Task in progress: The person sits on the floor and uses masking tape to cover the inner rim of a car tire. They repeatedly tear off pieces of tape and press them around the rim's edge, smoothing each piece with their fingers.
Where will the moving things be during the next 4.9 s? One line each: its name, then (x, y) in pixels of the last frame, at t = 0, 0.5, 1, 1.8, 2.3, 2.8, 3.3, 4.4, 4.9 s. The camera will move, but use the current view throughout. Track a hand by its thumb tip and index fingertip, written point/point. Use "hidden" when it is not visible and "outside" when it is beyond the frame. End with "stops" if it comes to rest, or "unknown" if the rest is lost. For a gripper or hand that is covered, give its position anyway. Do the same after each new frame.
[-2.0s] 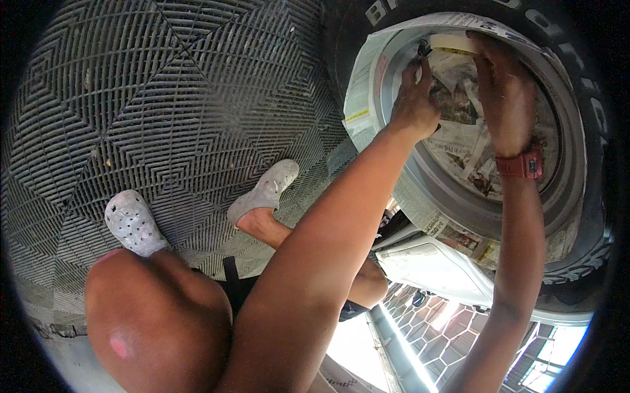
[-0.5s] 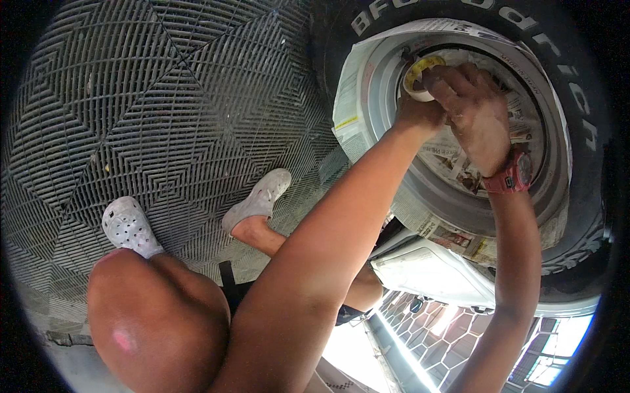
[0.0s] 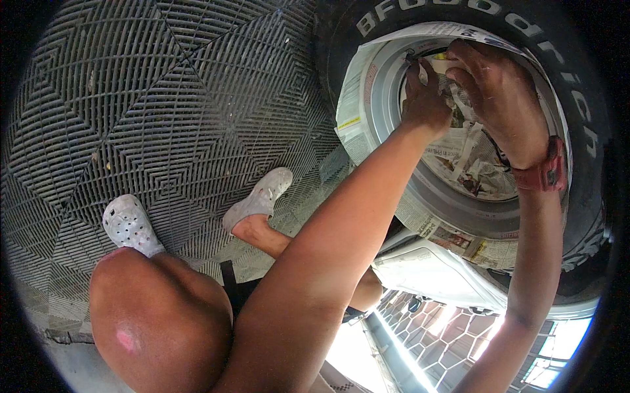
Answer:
roll of masking tape: (422, 75) (424, 82) (422, 79) (424, 77) (430, 76) (430, 75) (430, 73) hidden (454, 52)
left hand: (431, 100)/(426, 58) (437, 115)/(421, 65) (433, 106)/(424, 64) (435, 102)/(428, 59) (438, 104)/(434, 60) (437, 100)/(435, 59) (438, 105)/(434, 56) (403, 105)/(393, 78) (416, 86)/(416, 58)
right hand: (461, 76)/(452, 55) (475, 77)/(465, 51) (470, 76)/(473, 58) (473, 76)/(479, 64) (471, 78)/(477, 66) (462, 82)/(469, 67) (475, 79)/(482, 68) (468, 99)/(471, 78) (443, 90)/(449, 74)

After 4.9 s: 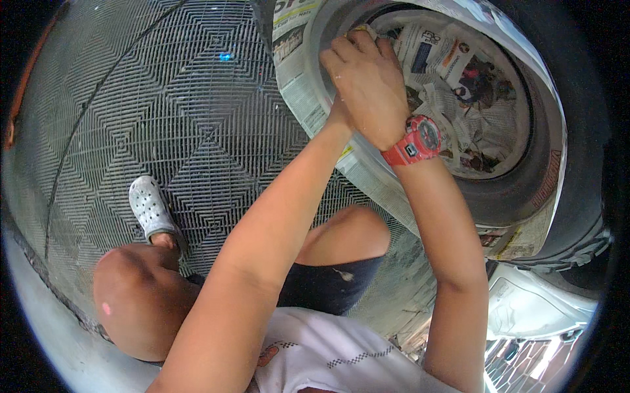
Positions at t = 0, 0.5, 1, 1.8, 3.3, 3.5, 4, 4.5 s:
roll of masking tape: (362, 37) (379, 66) (379, 82) (382, 81) (371, 79) (369, 78) stops
left hand: (378, 90)/(368, 67) (387, 97)/(374, 68) (393, 91)/(378, 63) (400, 100)/(386, 69) (385, 96)/(375, 67) (383, 93)/(375, 64) (380, 99)/(371, 62) (381, 94)/(370, 58)
right hand: (336, 75)/(332, 60) (370, 94)/(355, 73) (379, 64)/(357, 52) (406, 73)/(389, 58) (376, 57)/(388, 36) (375, 53)/(384, 32) (385, 33)/(396, 29) (384, 42)/(404, 38)

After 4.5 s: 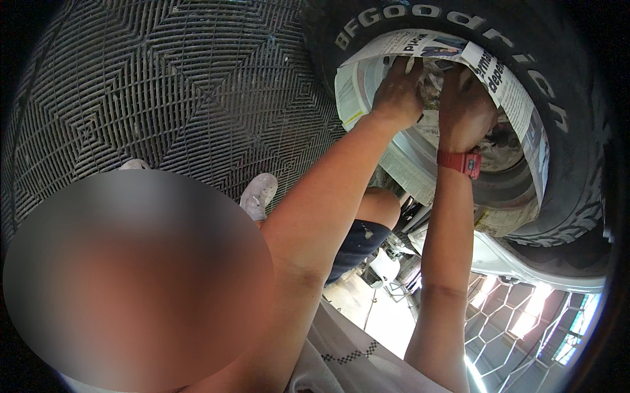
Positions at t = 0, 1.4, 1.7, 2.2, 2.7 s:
right hand: (452, 64)/(467, 68) (456, 54)/(469, 58) stops

